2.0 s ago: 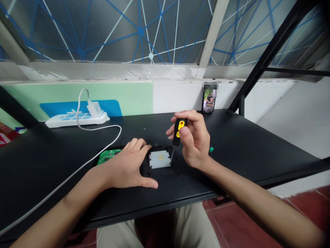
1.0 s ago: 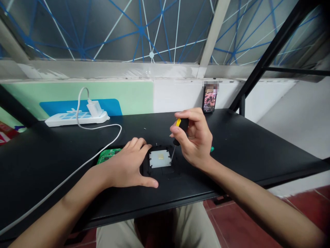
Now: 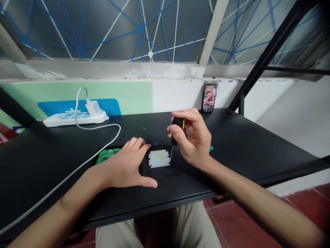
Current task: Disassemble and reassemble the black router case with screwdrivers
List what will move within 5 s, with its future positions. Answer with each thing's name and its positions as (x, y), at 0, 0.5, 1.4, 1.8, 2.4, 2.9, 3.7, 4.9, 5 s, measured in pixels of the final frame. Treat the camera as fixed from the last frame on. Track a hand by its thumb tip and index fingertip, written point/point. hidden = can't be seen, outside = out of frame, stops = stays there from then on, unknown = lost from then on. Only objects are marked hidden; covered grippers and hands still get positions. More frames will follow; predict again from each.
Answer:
right hand: (171, 129)/(172, 114) (175, 130)/(177, 118) (175, 131)/(176, 118) (188, 125)/(178, 113) (175, 127)/(174, 116) (188, 130)/(178, 119) (184, 128)/(177, 115) (189, 125)/(179, 111) (186, 127)/(178, 113)

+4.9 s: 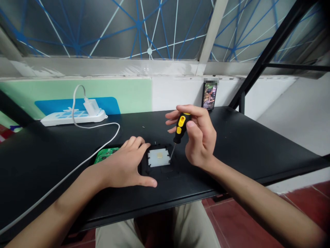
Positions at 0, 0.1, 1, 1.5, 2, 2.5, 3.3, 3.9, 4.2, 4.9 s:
black and yellow screwdriver: (179, 130) (179, 131) (179, 132) (178, 130) (177, 126) (184, 118) (173, 119) (175, 118) (177, 119) (169, 119)
left hand: (158, 183)/(152, 151) (158, 182)/(152, 151) (157, 183)/(152, 150) (158, 183)/(151, 151) (157, 183)/(152, 152) (157, 183)/(152, 153) (158, 164)/(153, 142) (155, 157)/(152, 142) (157, 162)/(152, 143) (157, 191)/(151, 150)
right hand: (189, 123)/(179, 108) (186, 125)/(178, 111) (173, 130)/(173, 114) (185, 125)/(175, 107) (173, 124)/(173, 102) (186, 112)/(189, 95) (174, 115)/(181, 107) (176, 113)/(183, 106) (178, 113)/(184, 104) (168, 109)/(172, 99)

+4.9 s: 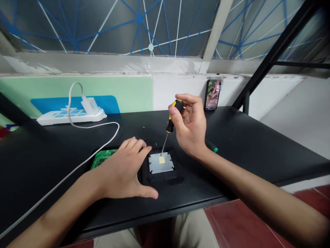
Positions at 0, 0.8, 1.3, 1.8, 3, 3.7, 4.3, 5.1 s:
black and yellow screwdriver: (172, 120) (160, 130) (161, 130) (160, 131) (154, 132) (152, 131) (158, 132) (159, 131)
left hand: (158, 196)/(152, 152) (161, 195)/(158, 154) (160, 196)/(153, 155) (161, 195)/(154, 155) (163, 196)/(158, 156) (160, 194)/(159, 150) (161, 195)/(156, 156) (161, 194)/(156, 157)
right hand: (172, 109)/(175, 98) (154, 128)/(163, 108) (154, 128)/(163, 109) (154, 129)/(163, 109) (148, 133)/(149, 118) (140, 145)/(147, 115) (158, 130)/(154, 113) (163, 127)/(154, 111)

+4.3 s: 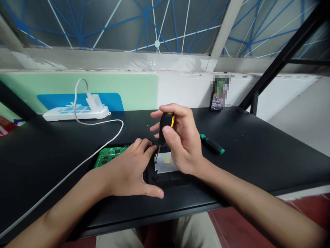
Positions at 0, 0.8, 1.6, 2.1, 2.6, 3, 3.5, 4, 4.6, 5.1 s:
right hand: (164, 129)/(161, 110) (170, 126)/(161, 109) (161, 131)/(159, 110) (166, 127)/(160, 107) (162, 130)/(163, 110) (159, 133)/(158, 113) (177, 128)/(162, 111) (161, 134)/(157, 111) (156, 136)/(159, 119) (160, 140)/(159, 119)

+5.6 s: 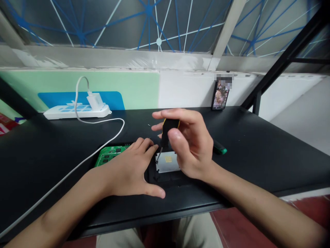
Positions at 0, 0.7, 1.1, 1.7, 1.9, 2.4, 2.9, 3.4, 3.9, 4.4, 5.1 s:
black and yellow screwdriver: (168, 133) (168, 136) (168, 132) (168, 132) (167, 132) (168, 132) (170, 130) (166, 128) (184, 115) (191, 107) (196, 102)
left hand: (167, 195)/(161, 154) (166, 194)/(162, 154) (167, 195)/(163, 153) (167, 195)/(164, 152) (167, 195)/(163, 154) (166, 196)/(161, 155) (165, 195)/(160, 155) (166, 195)/(159, 155) (165, 196)/(160, 151) (165, 207)/(160, 152) (179, 182)/(172, 144)
right hand: (171, 134)/(162, 116) (163, 141)/(164, 123) (174, 134)/(163, 112) (167, 136)/(164, 114) (157, 137)/(160, 116) (159, 139)/(162, 115) (177, 129)/(169, 109) (164, 133)/(163, 106) (184, 111)/(190, 89) (191, 104)/(197, 93) (189, 105)/(191, 97)

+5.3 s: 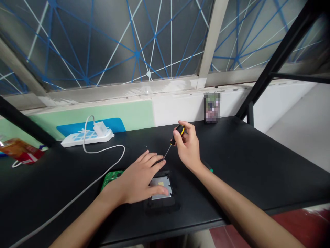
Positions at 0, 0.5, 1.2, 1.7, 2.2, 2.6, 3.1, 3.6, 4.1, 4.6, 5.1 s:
black and yellow screwdriver: (176, 136) (182, 133) (175, 148) (178, 151) (178, 151) (178, 151) (178, 151) (178, 151) (178, 151) hidden hidden
silver metal plate with yellow pad: (161, 187) (161, 187) (161, 187) (161, 187) (160, 187) (160, 185) (160, 169) (158, 166) (156, 165) stops
left hand: (171, 196)/(168, 163) (170, 184)/(168, 161) (157, 213)/(157, 169) (155, 220)/(156, 169) (154, 219)/(155, 170) (154, 220)/(150, 163) (155, 191)/(150, 154) (153, 173)/(154, 156) (150, 171)/(152, 157) stops
right hand: (176, 132)/(178, 123) (181, 128)/(185, 119) (174, 148)/(173, 143) (161, 191)/(162, 168) (163, 208)/(161, 178) (166, 201)/(161, 178) (165, 179)/(161, 161) (162, 175)/(159, 157) (160, 174)/(158, 154) stops

